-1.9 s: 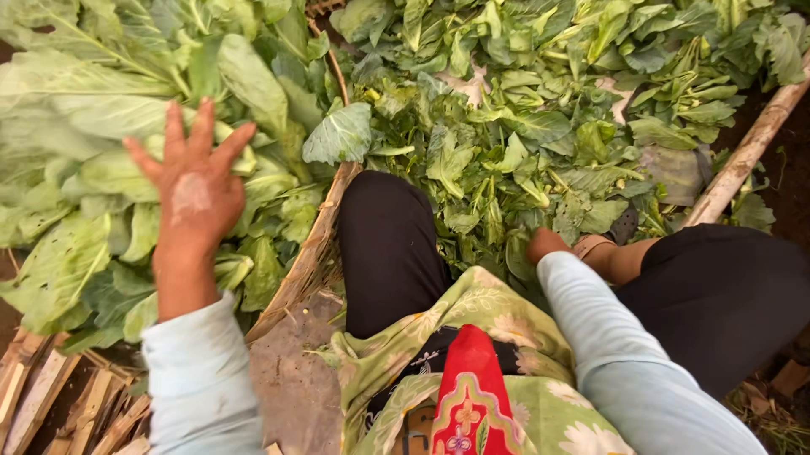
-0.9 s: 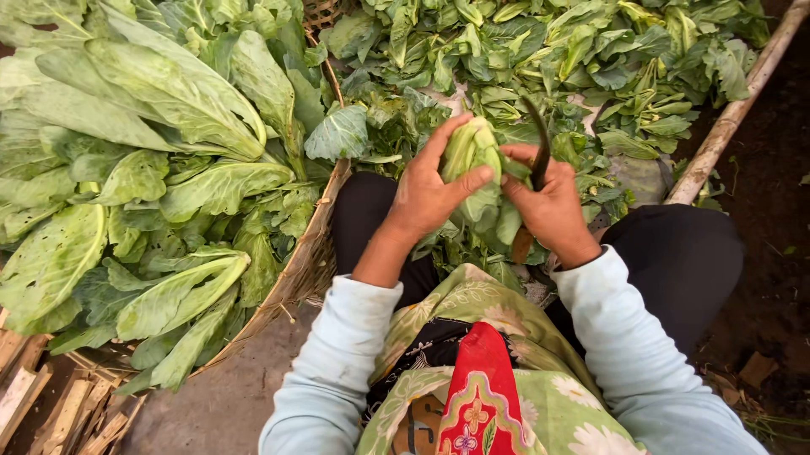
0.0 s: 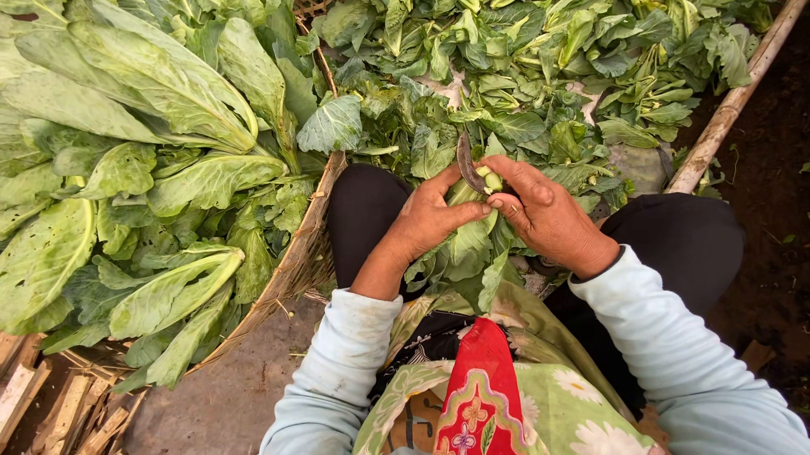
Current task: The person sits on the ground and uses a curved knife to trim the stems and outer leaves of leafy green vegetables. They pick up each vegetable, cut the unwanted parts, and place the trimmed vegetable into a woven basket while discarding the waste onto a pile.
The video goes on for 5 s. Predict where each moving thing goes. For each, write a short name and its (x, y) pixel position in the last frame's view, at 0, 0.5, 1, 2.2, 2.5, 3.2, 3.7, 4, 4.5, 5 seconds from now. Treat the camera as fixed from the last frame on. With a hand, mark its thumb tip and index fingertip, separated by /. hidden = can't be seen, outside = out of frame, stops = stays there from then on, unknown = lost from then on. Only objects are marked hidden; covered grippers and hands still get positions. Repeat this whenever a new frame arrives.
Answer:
curved knife with wooden handle: (473, 177) (482, 149) (524, 163) (554, 131) (542, 132) (544, 187) (531, 193) (532, 176) (531, 181) (473, 161)
large long-leafed green vegetable: (162, 82) (162, 82) (162, 82) (60, 103) (139, 122) (137, 227) (119, 228) (134, 235) stops
leafy green vegetable head: (471, 212) (482, 202) (488, 179) hidden hidden (153, 130) stops
small pale green vegetable: hidden hidden hidden hidden hidden hidden hidden hidden (457, 133) (457, 171)
left hand: (492, 207)/(486, 165) (503, 207)/(491, 165) (520, 200)/(484, 132) (160, 114)/(167, 92) (231, 262)/(230, 237) (148, 352)/(145, 308) (162, 261)/(142, 266) (103, 302)/(76, 330) (423, 220)/(418, 180) (478, 186)/(471, 150)
right hand: (486, 194)/(482, 152) (496, 170)/(490, 163) (491, 167)/(504, 158) (523, 118)/(528, 124) (512, 118)/(516, 117) (541, 165)/(545, 160) (523, 212)/(523, 204) (517, 189)/(522, 189) (491, 131)/(493, 118) (495, 172)/(479, 139)

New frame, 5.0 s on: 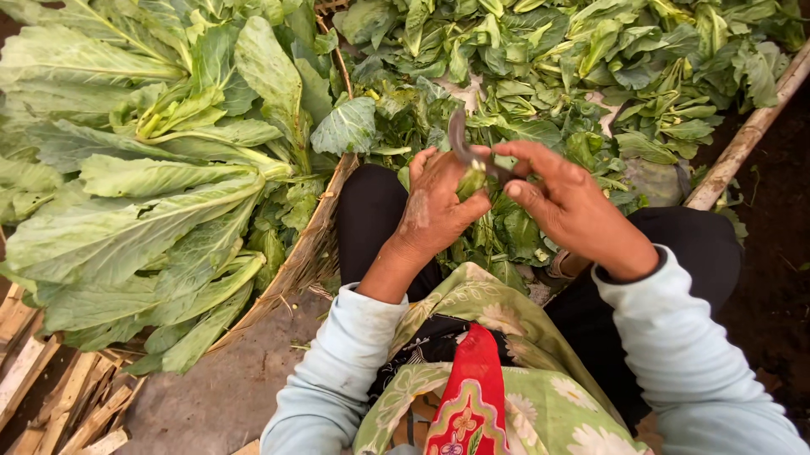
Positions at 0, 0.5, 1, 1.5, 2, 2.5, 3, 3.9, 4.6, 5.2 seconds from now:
curved knife with wooden handle: (487, 167) (473, 187) (555, 165) (630, 144) (704, 134) (606, 96) (498, 146) (560, 84) (486, 60) (518, 95)
small pale green vegetable: (471, 174) (468, 189) (443, 192) (178, 105) (175, 58) stops
small green vegetable with thick stem: hidden hidden hidden hidden hidden hidden hidden (497, 72) (479, 72) (472, 102)
left hand: (491, 191)/(486, 155) (478, 199)/(484, 176) (464, 208)/(459, 189) (210, 118)/(172, 71) (192, 91)/(147, 28) (495, 92)/(498, 70) (460, 73)/(459, 63) (485, 44)/(484, 34) (499, 80)/(488, 63) (486, 106)/(478, 109)
right hand: (509, 179)/(495, 144) (489, 196)/(470, 157) (532, 139)/(519, 137) (631, 88)/(626, 80) (736, 87)/(732, 84) (587, 87)/(584, 84) (496, 162)/(493, 156) (537, 95)/(525, 88) (499, 63)/(489, 36) (492, 69)/(480, 79)

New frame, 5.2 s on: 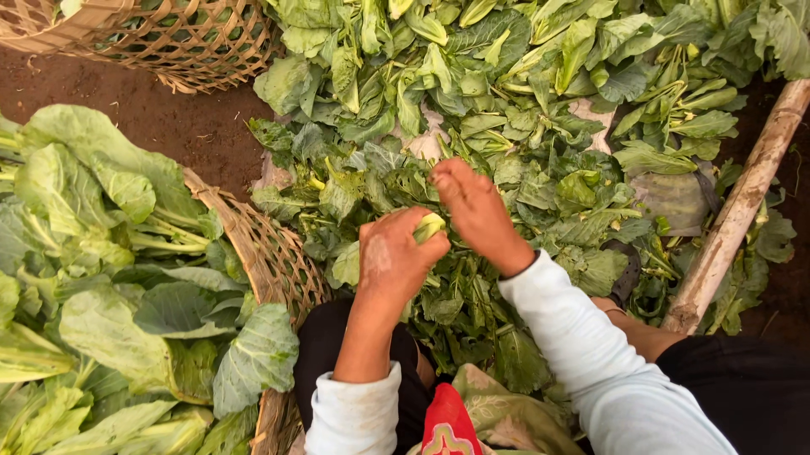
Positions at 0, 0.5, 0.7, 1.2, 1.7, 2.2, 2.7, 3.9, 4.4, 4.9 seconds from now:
curved knife with wooden handle: (487, 153) (509, 133) (507, 131) (538, 100) (483, 128) (458, 147) (481, 147) (428, 346) (492, 290) (546, 242)
small green vegetable with thick stem: (425, 230) (397, 235) (395, 234) (401, 215) (364, 224) (364, 219) (378, 214) (418, 326) (434, 341) outside
slender green vegetable shoot: hidden hidden hidden hidden hidden hidden (445, 180) (442, 305) (448, 337) outside
left hand: (444, 234)/(435, 235) (427, 232)/(414, 226) (421, 233)/(416, 210) (415, 226)/(412, 182) (382, 225)/(371, 178) (386, 219)/(378, 173) (399, 222)/(375, 162) (450, 333)/(438, 290) (468, 365)/(446, 331) (55, 396)/outside
right hand: (441, 172)/(431, 176) (501, 149)/(513, 137) (499, 145)/(508, 142) (516, 121)/(514, 113) (486, 142)/(479, 139) (458, 163)/(463, 149) (444, 161)/(447, 147) (450, 365)/(440, 310) (442, 309)/(434, 296) (546, 208)/(526, 192)

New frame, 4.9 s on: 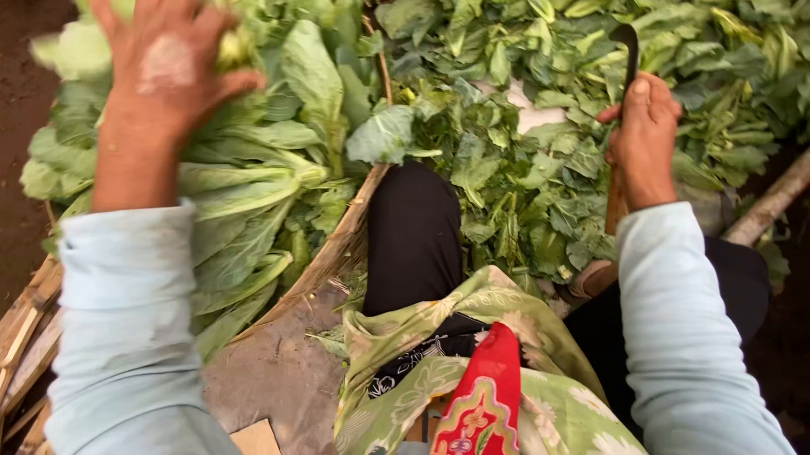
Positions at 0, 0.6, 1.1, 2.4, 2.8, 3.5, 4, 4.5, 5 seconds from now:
curved knife with wooden handle: (624, 120) hidden hidden (518, 137) (527, 145) hidden hidden hidden hidden
small cabbage-like vegetable: hidden hidden hidden hidden hidden hidden (565, 38) (510, 8) (493, 28)
left hand: (262, 85)/(231, 25) (451, 260)/(456, 191) outside outside outside outside outside stops
right hand: (639, 81)/(622, 79) (526, 146)/(518, 135) (477, 204)/(466, 191) (515, 151)/(509, 149) (509, 137)/(514, 146) (645, 151)/(657, 137) (519, 180)/(516, 157) (521, 156)/(518, 152) (495, 109)/(487, 104)

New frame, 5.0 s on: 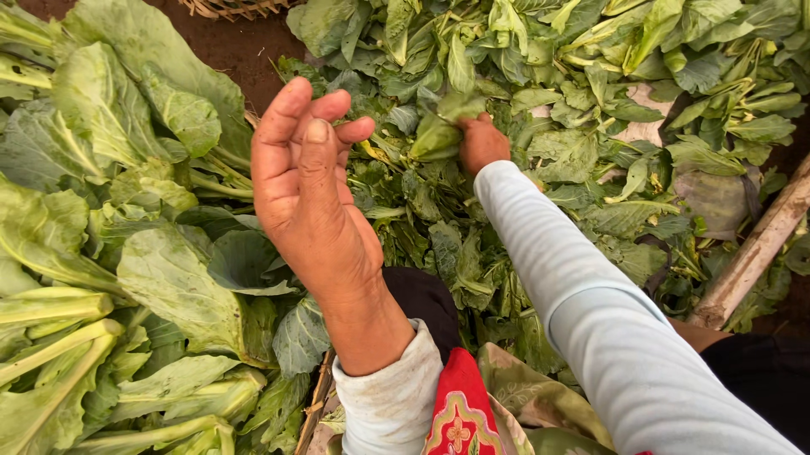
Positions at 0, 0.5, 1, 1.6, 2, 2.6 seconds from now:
curved knife with wooden handle: hidden (568, 144) (648, 254) (596, 306) (592, 297) (557, 316)
small cabbage-like vegetable: (443, 129) (539, 230) hidden hidden hidden hidden
left hand: (316, 127)/(299, 92) (418, 134)/(400, 96) (546, 219)/(491, 115) (571, 253)/(549, 193) (559, 268)/(550, 211) (544, 326)/(549, 246)
right hand: (462, 139)/(450, 132) (539, 142)/(552, 130) (594, 265)/(587, 233) (619, 327)/(641, 239) (617, 318)/(601, 240) (602, 332)/(575, 292)

